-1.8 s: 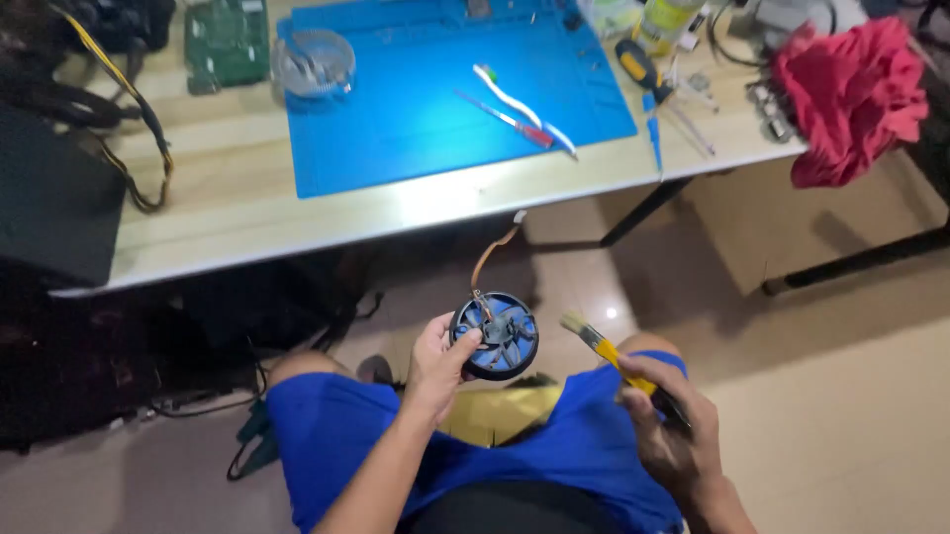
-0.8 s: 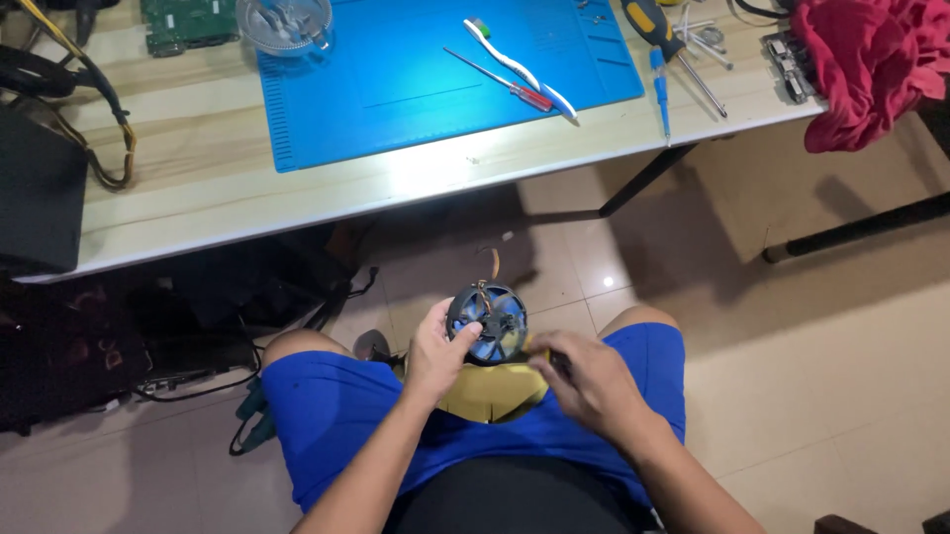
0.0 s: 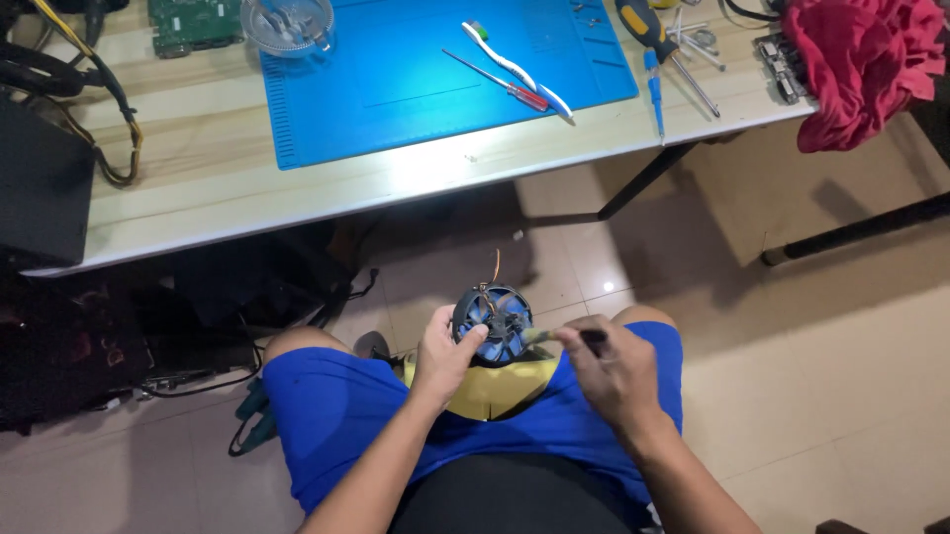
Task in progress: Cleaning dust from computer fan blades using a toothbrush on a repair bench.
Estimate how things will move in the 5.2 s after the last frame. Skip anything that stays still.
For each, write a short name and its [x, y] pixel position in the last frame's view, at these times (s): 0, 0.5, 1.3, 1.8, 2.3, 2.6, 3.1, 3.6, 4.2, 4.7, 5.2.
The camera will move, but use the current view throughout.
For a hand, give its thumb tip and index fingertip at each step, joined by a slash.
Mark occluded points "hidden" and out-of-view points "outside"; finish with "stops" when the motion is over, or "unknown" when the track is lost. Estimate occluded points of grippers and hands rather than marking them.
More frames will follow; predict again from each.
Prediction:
paintbrush with yellow and black handle: [567, 335] [546, 365] [538, 367] [533, 377] [534, 384] [538, 377] [541, 359] [550, 361] [607, 352] [567, 365] [553, 368]
right hand: [562, 333]/[563, 334] [531, 377]/[540, 365] [524, 378]/[532, 366] [526, 392]/[532, 385] [520, 408]/[531, 395] [530, 391]/[531, 378] [529, 370]/[536, 357] [537, 373]/[542, 362] [597, 367]/[605, 354] [558, 378]/[565, 363] [540, 378]/[549, 366]

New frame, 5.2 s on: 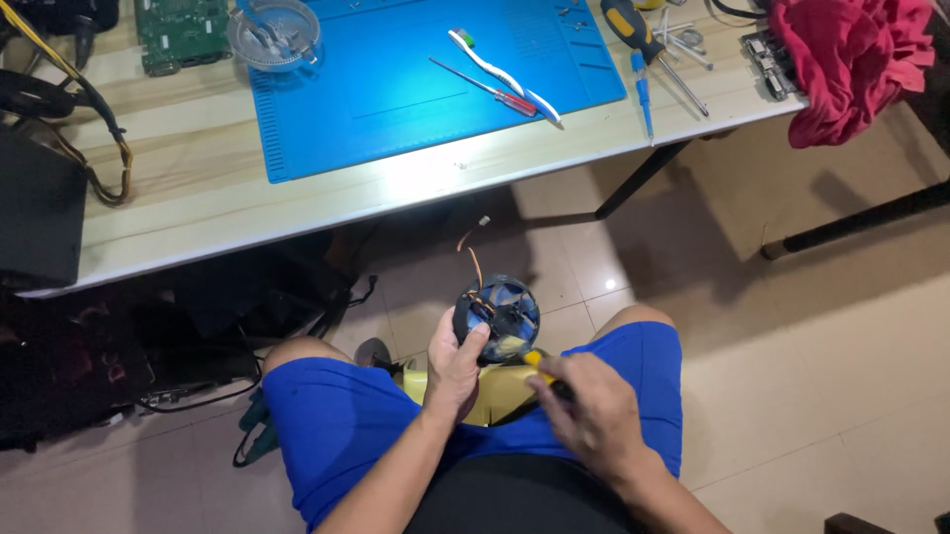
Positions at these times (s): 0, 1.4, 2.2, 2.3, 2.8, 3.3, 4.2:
paintbrush with yellow and black handle: [545, 371] [566, 375] [566, 367] [544, 380] [547, 378] [547, 384] [572, 360]
right hand: [532, 382]/[541, 369] [558, 391]/[565, 377] [556, 385]/[562, 372] [537, 392]/[540, 381] [533, 389]/[543, 379] [539, 399]/[542, 387] [559, 379]/[569, 364]

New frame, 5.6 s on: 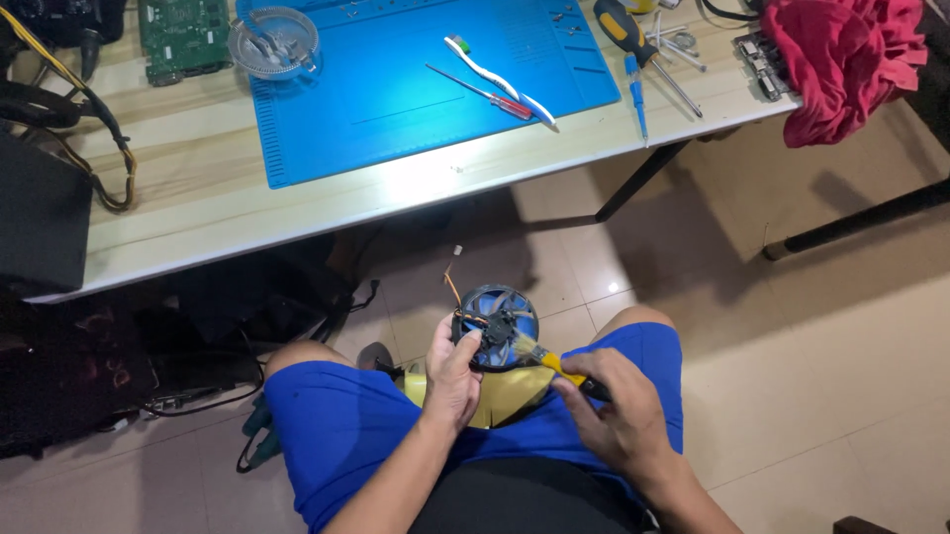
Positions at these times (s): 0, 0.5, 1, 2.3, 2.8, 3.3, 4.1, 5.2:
paintbrush with yellow and black handle: [566, 369] [537, 382] [534, 378] [551, 380] [565, 373] [556, 381] [573, 384] [562, 369]
left hand: [475, 331]/[467, 313] [485, 334]/[477, 315] [484, 334]/[477, 314] [491, 339]/[483, 319] [493, 337]/[487, 312] [484, 333]/[479, 309] [486, 331]/[481, 310] [485, 330]/[477, 318]
right hand: [556, 383]/[563, 368] [521, 391]/[531, 383] [524, 387]/[530, 379] [542, 394]/[547, 386] [556, 382]/[560, 374] [544, 392]/[552, 379] [559, 393]/[569, 382] [551, 381]/[560, 374]

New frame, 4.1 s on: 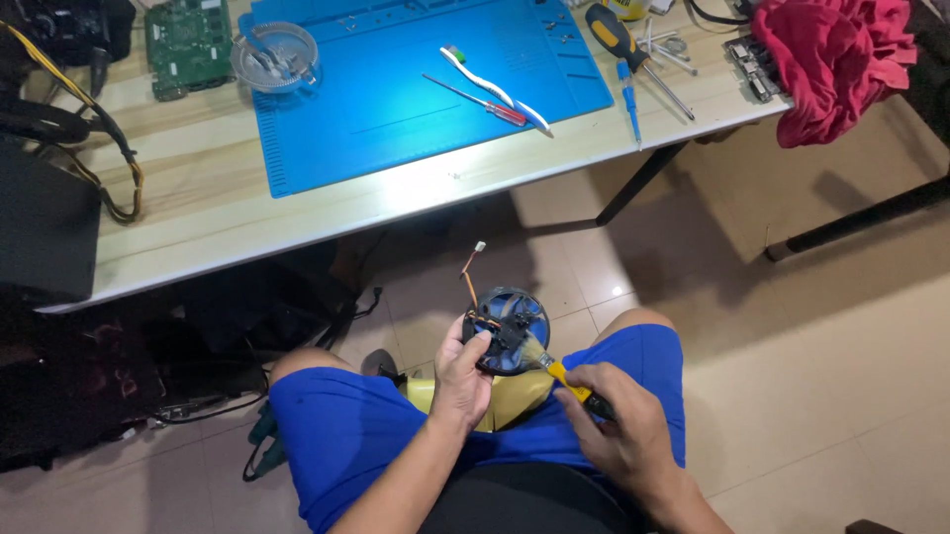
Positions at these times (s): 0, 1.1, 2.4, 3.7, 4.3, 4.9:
paintbrush with yellow and black handle: [572, 384] [561, 370] [591, 367] [555, 380] [569, 395] [562, 390]
right hand: [558, 394]/[568, 382] [550, 382]/[559, 375] [577, 374]/[584, 368] [545, 398]/[549, 387] [556, 404]/[558, 394] [551, 403]/[559, 396]

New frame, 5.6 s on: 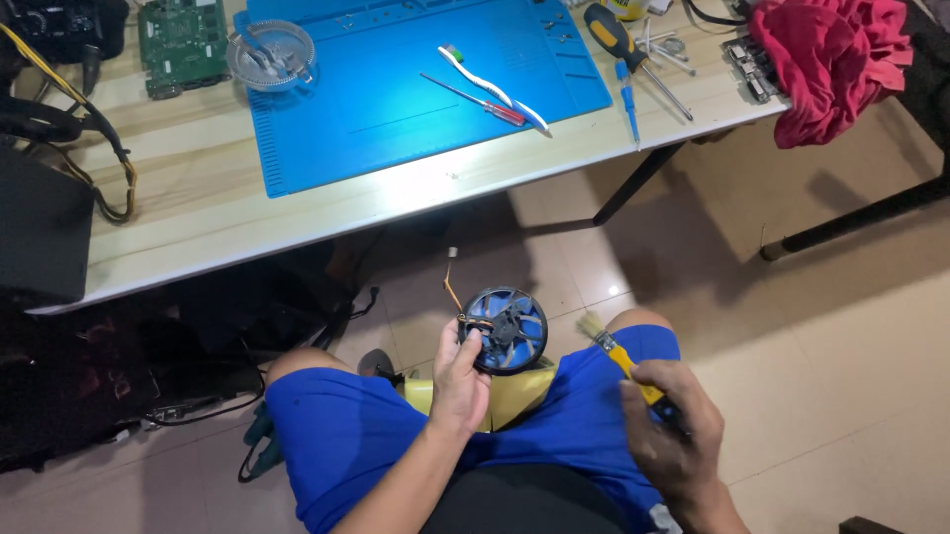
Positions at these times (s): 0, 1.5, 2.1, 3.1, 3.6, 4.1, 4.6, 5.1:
paintbrush with yellow and black handle: [634, 372] [587, 380] [553, 371] [588, 386] [536, 389] [624, 362] [663, 363] [628, 360]
right hand: [628, 384]/[635, 376] [577, 391]/[581, 383] [541, 380]/[547, 369] [579, 395]/[586, 383] [527, 404]/[531, 394] [617, 372]/[619, 366] [665, 371]/[671, 360] [622, 374]/[619, 362]

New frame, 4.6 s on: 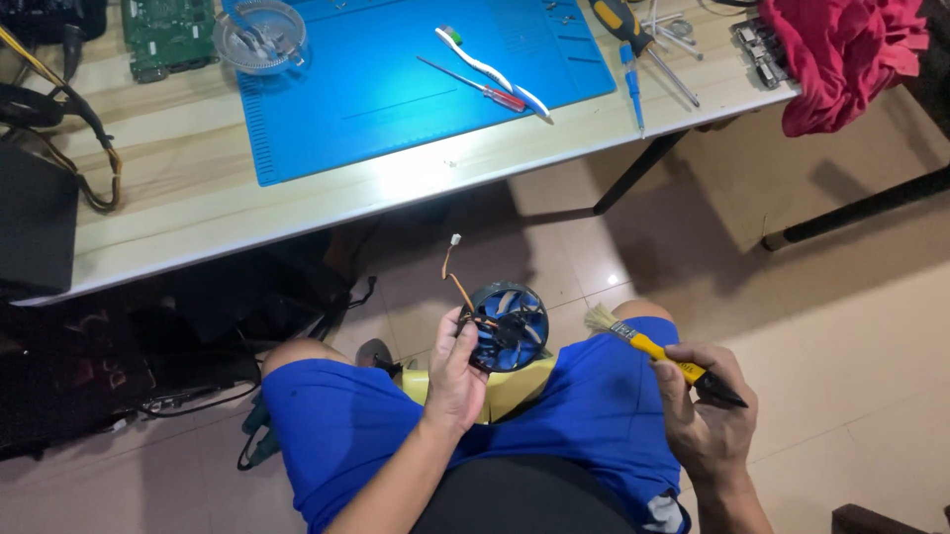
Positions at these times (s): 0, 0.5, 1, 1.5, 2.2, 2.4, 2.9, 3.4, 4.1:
round black computer fan with blue blades: [503, 326] [509, 329] [515, 333] [506, 336] [500, 338] [497, 334] [495, 338] [489, 336] [483, 334]
paintbrush with yellow and black handle: [663, 356] [628, 353] [570, 325] [569, 379] [550, 378] [581, 369] [536, 390] [550, 380] [537, 366]
left hand: [471, 325]/[472, 309] [471, 326]/[473, 314] [496, 330]/[491, 325] [491, 334]/[490, 328] [485, 336]/[482, 330] [477, 331]/[473, 321] [482, 335]/[479, 328] [473, 335]/[472, 329] [470, 335]/[469, 332]
right hand: [665, 364]/[671, 353] [621, 367]/[619, 355] [548, 344]/[562, 324] [562, 389]/[555, 378] [537, 390]/[537, 382] [569, 380]/[566, 369] [520, 397]/[519, 389] [536, 393]/[536, 385] [524, 376]/[522, 363]

